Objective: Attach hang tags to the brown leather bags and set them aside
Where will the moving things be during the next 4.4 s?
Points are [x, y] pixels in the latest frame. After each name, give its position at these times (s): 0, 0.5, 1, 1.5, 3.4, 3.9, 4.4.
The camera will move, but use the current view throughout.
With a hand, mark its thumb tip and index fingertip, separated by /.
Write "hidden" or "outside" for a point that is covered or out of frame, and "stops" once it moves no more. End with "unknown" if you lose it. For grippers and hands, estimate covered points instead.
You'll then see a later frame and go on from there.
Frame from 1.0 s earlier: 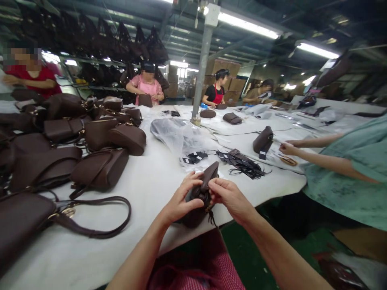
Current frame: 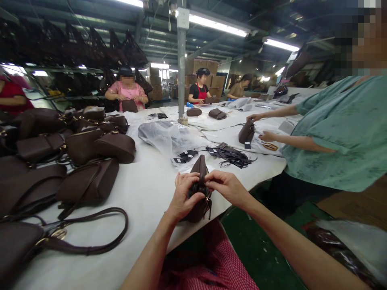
brown leather bag: [198, 190] [198, 188] [202, 185] [201, 178] hidden hidden [235, 141]
brown leather bag: [89, 182] [89, 182] [89, 182] [89, 182] [80, 194] [115, 174] [126, 174]
left hand: [204, 194]/[202, 183] [201, 195]/[201, 181] [195, 190]/[199, 178] [200, 195]/[195, 181] [107, 229]/[113, 222] [94, 201]/[83, 183] [141, 194]/[136, 173]
right hand: [205, 185]/[202, 183] [200, 177]/[202, 180] [195, 179]/[198, 181] [192, 189]/[196, 192] [83, 189]/[97, 178] [123, 179]/[122, 171] [135, 168]/[134, 166]

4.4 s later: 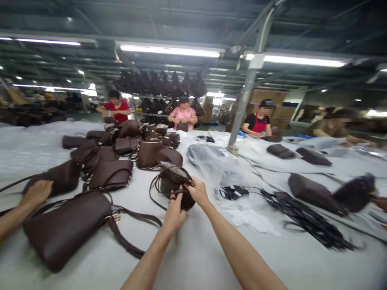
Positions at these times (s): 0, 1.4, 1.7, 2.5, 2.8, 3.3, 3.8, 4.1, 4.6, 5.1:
brown leather bag: [177, 186] [220, 218] [220, 218] [220, 218] [220, 218] [220, 218] [216, 220] stops
black hang tag with gold lettering: hidden [341, 180] [327, 208] [282, 271] outside [213, 263] [214, 217] [220, 213] [217, 210] [215, 211]
left hand: [183, 212]/[184, 188] [219, 241]/[220, 230] [303, 241]/[289, 213] [213, 267]/[210, 255] [205, 280]/[206, 288] [191, 209]/[192, 211] [193, 190]/[193, 194] [190, 191]/[191, 194] [191, 191]/[190, 195] [195, 203]/[193, 193]
right hand: [186, 183]/[184, 181] [362, 176]/[349, 180] [368, 199]/[343, 200] [302, 270]/[296, 274] [258, 278]/[254, 266] [199, 218]/[200, 225] [198, 196]/[200, 199] [196, 193]/[200, 196] [193, 192]/[197, 194] [194, 195]/[195, 195]

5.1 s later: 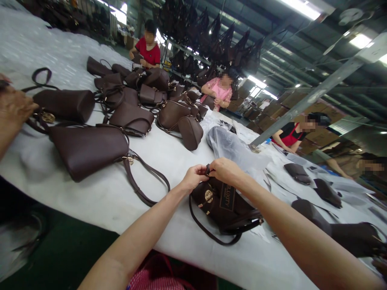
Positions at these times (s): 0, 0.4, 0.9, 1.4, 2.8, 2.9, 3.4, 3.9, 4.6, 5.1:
brown leather bag: [225, 205] [226, 204] [228, 206] [229, 207] [232, 211] stops
black hang tag with gold lettering: [227, 197] [226, 196] [226, 192] [232, 196] hidden hidden hidden hidden [221, 175] [220, 169]
left hand: [209, 180]/[210, 171] [210, 177]/[210, 170] [209, 176]/[210, 171] [201, 173]/[206, 169] [205, 168]/[200, 172] [202, 168]/[198, 171] [190, 161]/[192, 162] [196, 167]/[196, 159] [192, 158]/[197, 152] [194, 162]/[201, 156]
right hand: [212, 173]/[211, 174] [211, 173]/[210, 173] [215, 170]/[214, 175] [210, 171]/[210, 171] [204, 165]/[201, 168] [204, 164]/[202, 166] [199, 187]/[198, 190] [197, 182]/[196, 177] [217, 178]/[210, 174] [223, 167]/[221, 162]

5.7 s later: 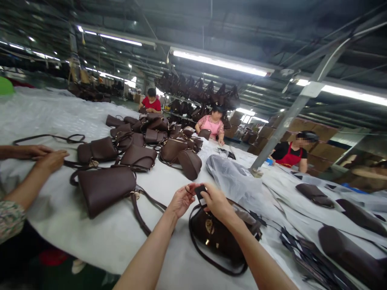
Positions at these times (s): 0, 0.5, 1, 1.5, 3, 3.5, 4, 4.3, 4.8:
brown leather bag: [225, 232] [225, 232] [226, 233] [237, 233] [263, 231] [231, 236] [249, 256] [228, 243] [229, 243]
black hang tag with gold lettering: [201, 194] [192, 195] [166, 209] [189, 233] stops
left hand: [190, 187]/[194, 186] [199, 199]/[202, 193] [156, 208]/[159, 206] [208, 198]/[206, 202] [221, 193]/[220, 192] [211, 202]/[209, 196] [217, 190]/[220, 179] [207, 198]/[209, 189] [205, 200]/[208, 201]
right hand: [202, 193]/[199, 190] [192, 197]/[194, 201] [210, 208]/[201, 190] [247, 215]/[247, 200] [265, 268]/[263, 269] [307, 229]/[307, 232] [242, 203]/[239, 180] [224, 186]/[218, 183] [259, 204]/[256, 206]

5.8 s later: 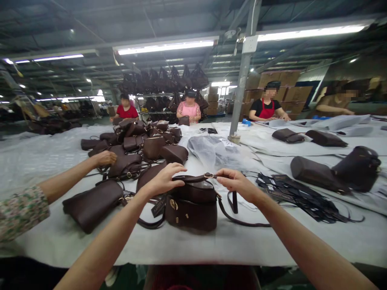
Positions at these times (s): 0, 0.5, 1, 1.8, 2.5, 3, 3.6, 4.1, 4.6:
left hand: [185, 184]/[190, 172] [179, 145]/[177, 153] [170, 139]/[174, 144] [180, 153]/[184, 156] [164, 150]/[164, 155] [196, 158]/[192, 162] [192, 150]/[189, 154] [190, 159]/[187, 160] [202, 174]/[200, 172]
right hand: [216, 179]/[215, 180] [248, 182]/[243, 190] [185, 155]/[182, 148] unknown

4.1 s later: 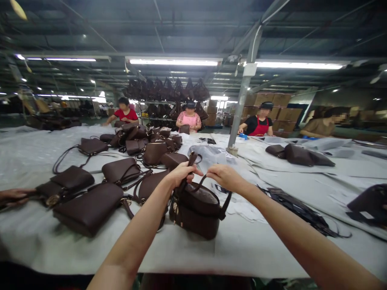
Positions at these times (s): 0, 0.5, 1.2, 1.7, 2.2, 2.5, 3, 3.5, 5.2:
brown leather bag: [196, 211] [199, 210] [211, 205] [213, 196] [213, 197] [214, 199] [207, 206] [201, 211] [202, 207]
white serrated tie strip: hidden hidden hidden hidden [232, 204] [243, 193] [245, 196] [216, 232] [210, 198]
left hand: [197, 166]/[193, 167] [208, 181]/[205, 179] [210, 175]/[201, 174] [207, 173]/[197, 173] [202, 169]/[192, 171] [205, 170]/[196, 171] [205, 173]/[198, 174] [207, 181]/[202, 181] [197, 175]/[200, 175]
right hand: [208, 175]/[210, 181] [208, 175]/[203, 156] [228, 173]/[219, 167] [247, 196]/[243, 196] [238, 212]/[234, 205] [249, 189]/[248, 194] [258, 184]/[253, 184] [202, 196]/[199, 187] [199, 179]/[200, 181]

